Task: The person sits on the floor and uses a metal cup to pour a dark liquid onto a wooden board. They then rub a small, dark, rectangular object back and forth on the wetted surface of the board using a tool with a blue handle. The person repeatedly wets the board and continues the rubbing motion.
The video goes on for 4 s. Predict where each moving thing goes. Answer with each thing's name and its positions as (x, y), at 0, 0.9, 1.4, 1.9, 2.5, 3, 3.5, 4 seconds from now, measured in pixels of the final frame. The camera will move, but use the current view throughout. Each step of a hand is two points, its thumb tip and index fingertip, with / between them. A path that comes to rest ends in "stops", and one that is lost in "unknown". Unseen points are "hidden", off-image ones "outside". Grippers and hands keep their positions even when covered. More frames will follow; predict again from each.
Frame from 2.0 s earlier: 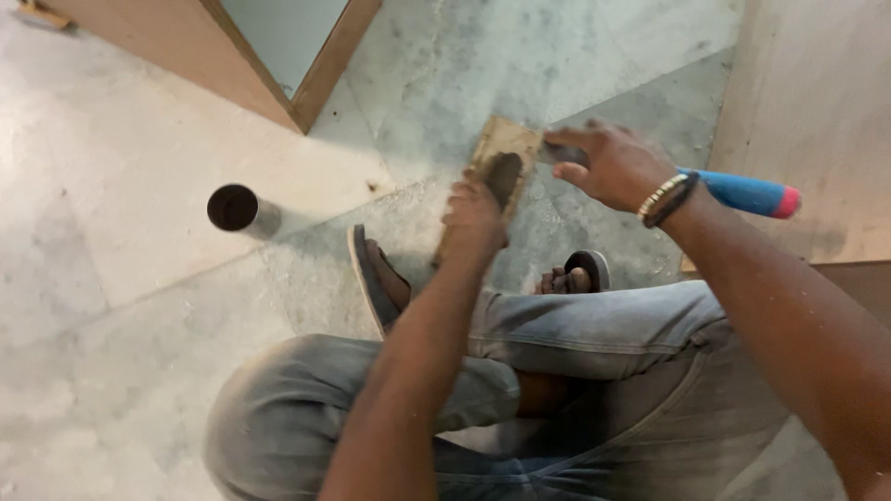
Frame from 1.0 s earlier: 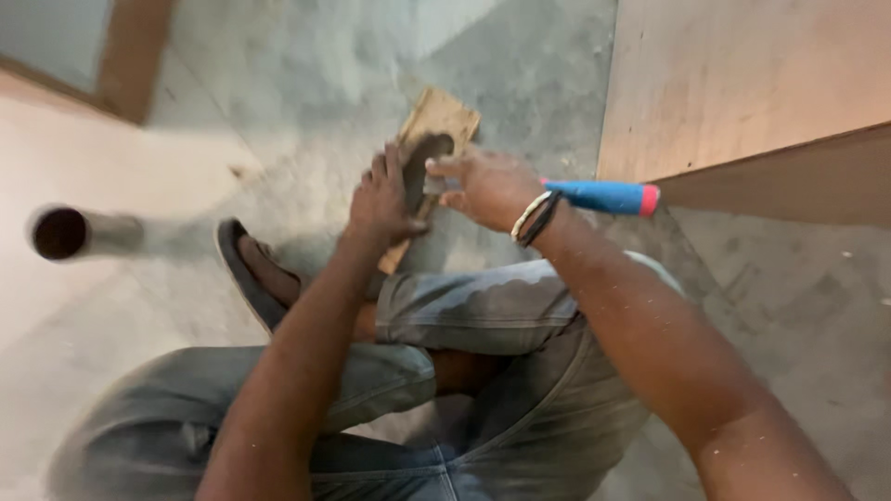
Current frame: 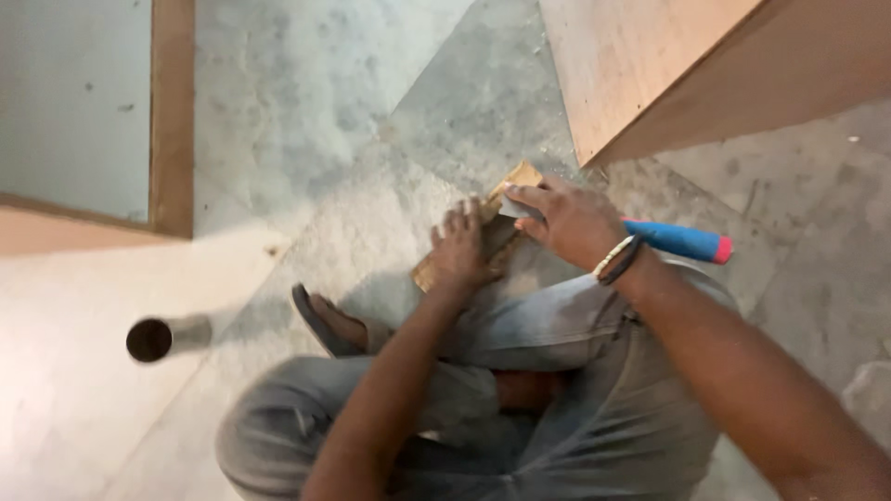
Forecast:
wooden sharpening board: (484, 230) (513, 223) (560, 211) (566, 214) (566, 257) (563, 254) (561, 257) (554, 215)
blue-handled chisel: (621, 230) (579, 244) (634, 262) (663, 256) (648, 264) (638, 275) (684, 297) (645, 292)
left hand: (501, 269)/(469, 194) (511, 257)/(477, 216) (568, 292)/(544, 239) (570, 286)/(535, 219) (552, 283)/(507, 224) (548, 286)/(532, 248) (544, 276)/(535, 253) (538, 340)/(551, 263)
right hand: (519, 225)/(509, 187) (492, 254)/(477, 221) (540, 261)/(531, 230) (571, 254)/(560, 225) (598, 244)/(605, 218) (605, 229)/(607, 203) (600, 263)/(600, 237) (559, 273)/(560, 263)

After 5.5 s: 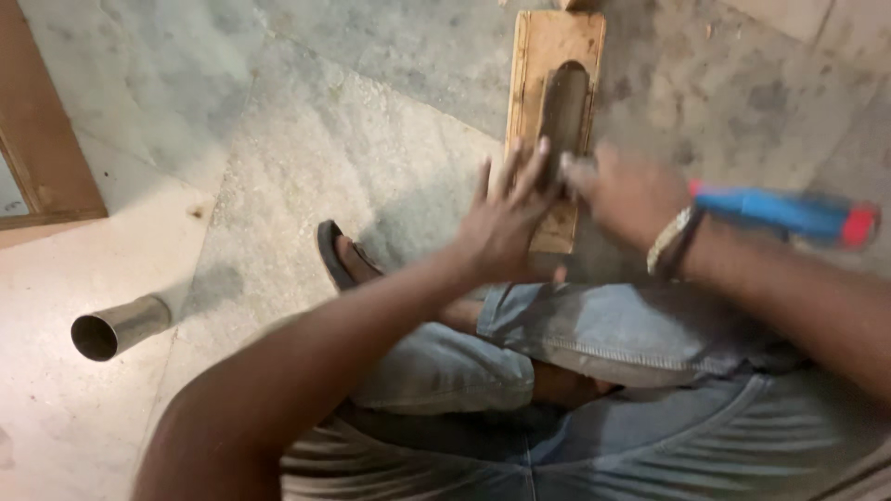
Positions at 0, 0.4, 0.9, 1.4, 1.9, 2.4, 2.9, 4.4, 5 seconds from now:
blue-handled chisel: (703, 196) (718, 178) (726, 127) (750, 194) (723, 209) hidden hidden (724, 187) (760, 138)
left hand: (559, 283)/(563, 174) (561, 258)/(564, 147) (625, 208)/(562, 107) (677, 210)/(675, 191) (631, 216)/(618, 162) (510, 252)/(516, 168) (541, 244)/(539, 174) (630, 284)/(629, 177) (659, 209)/(654, 106)
right hand: (588, 182)/(577, 173) (584, 158)/(579, 147) (598, 136)/(581, 86) (729, 118)/(771, 30) (720, 116)/(662, 105) (478, 206)/(466, 169) (489, 204)/(474, 177) (640, 185)/(620, 174) (673, 119)/(646, 99)

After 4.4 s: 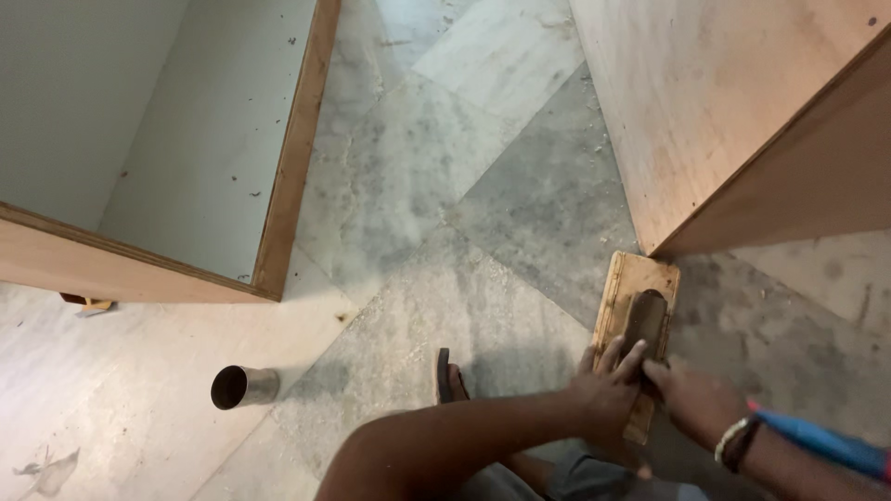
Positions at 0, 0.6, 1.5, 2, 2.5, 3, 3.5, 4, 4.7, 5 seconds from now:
blue-handled chisel: (759, 416) (772, 366) (626, 424) (635, 430) (644, 437) (640, 435) (640, 431) (640, 422) (652, 441) (657, 450)
left hand: (640, 475)/(647, 371) (665, 400)/(656, 312) (637, 365)/(672, 345) (626, 377)/(664, 340) (631, 366)/(663, 326) (621, 357)/(650, 327) (628, 358)/(650, 330) (630, 364)/(659, 329) (653, 408)/(689, 361) (655, 423)/(688, 384)
right hand: (668, 389)/(652, 377) (680, 329)/(661, 312) (683, 340)/(592, 345) (679, 341)/(593, 347) (689, 353)/(606, 361) (683, 349)/(596, 379) (675, 340)/(595, 373) (678, 338)/(603, 362) (725, 367)/(615, 372) (722, 397)/(607, 395)

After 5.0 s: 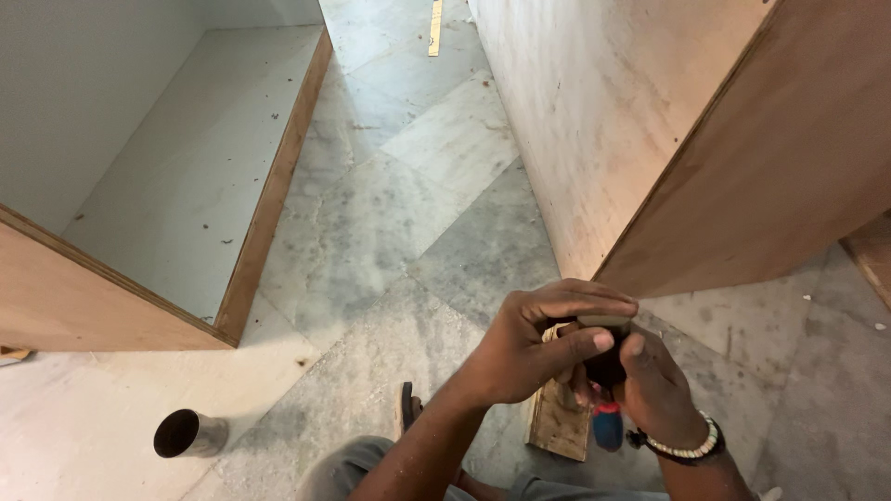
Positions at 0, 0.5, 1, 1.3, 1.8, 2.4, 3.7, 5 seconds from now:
wooden sharpening board: (561, 401) (561, 401) (561, 401) (561, 401) (561, 401) (575, 330) (444, 362) (421, 301)
blue-handled chisel: (607, 387) (626, 352) (634, 343) (616, 391) (647, 422) (643, 417) (556, 362) (506, 321)
left hand: (608, 334)/(625, 311) (592, 327)/(599, 252) (605, 346)/(599, 252) (592, 318)/(591, 280) (553, 383)/(540, 354) (590, 433)/(535, 358) (464, 398)/(435, 362) (446, 401)/(449, 343)
right hand: (644, 334)/(569, 360) (607, 353)/(612, 309) (599, 348)/(627, 306) (601, 311)/(570, 321) (599, 377)/(605, 412) (601, 382)/(611, 400) (484, 367)/(480, 344) (452, 342)/(447, 332)

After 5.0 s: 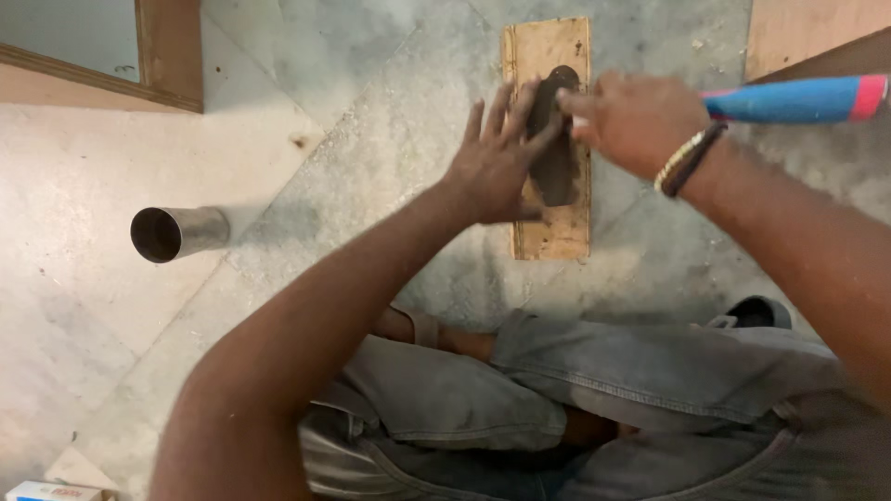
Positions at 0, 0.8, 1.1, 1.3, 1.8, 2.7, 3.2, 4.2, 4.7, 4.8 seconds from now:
blue-handled chisel: (710, 107) (731, 79) (726, 112) (731, 120) (739, 159) (730, 167) (732, 151) (683, 200) (800, 236) (798, 241)
left hand: (542, 230)/(562, 118) (556, 215)/(575, 104) (553, 233)/(575, 125) (546, 253)/(577, 139) (551, 272)/(580, 160) (567, 271)/(581, 161) (557, 256)/(579, 149) (632, 124)/(538, 96) (452, 198)/(354, 114) (303, 183)/(150, 167)
right hand: (573, 129)/(561, 94) (593, 112)/(578, 79) (595, 153)/(589, 118) (593, 148)/(589, 124) (594, 201)/(582, 162) (592, 194)/(580, 157) (596, 187)/(590, 152) (656, 121)/(662, 105) (721, 207)/(726, 170) (733, 225)/(733, 198)

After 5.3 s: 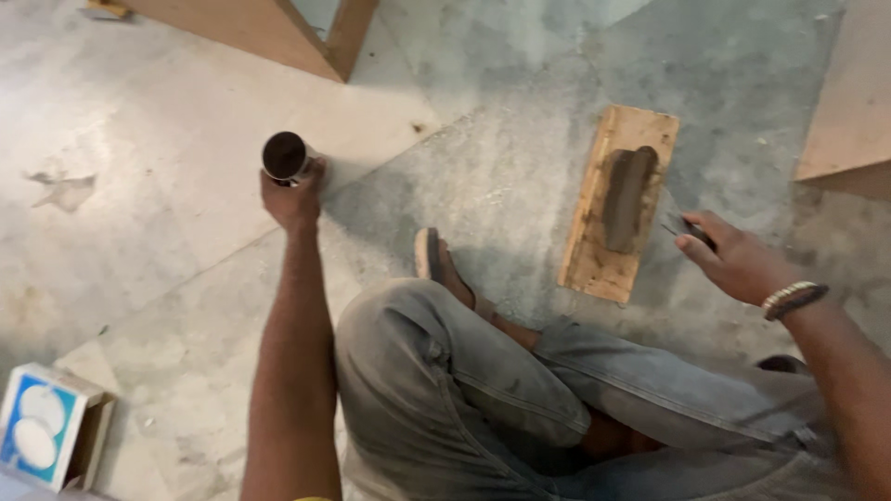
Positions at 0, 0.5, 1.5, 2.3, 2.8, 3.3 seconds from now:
blue-handled chisel: (745, 267) (716, 229) (710, 225) (709, 223) stops
metal cup: (291, 160) (446, 106) (572, 158) stops
left hand: (322, 161)/(291, 163) (476, 138)/(452, 90) (563, 188)/(570, 124) (558, 185)/(571, 125) stops
right hand: (682, 241)/(692, 221) (635, 212)/(641, 166) (620, 217)/(622, 175) (620, 217)/(616, 182) stops

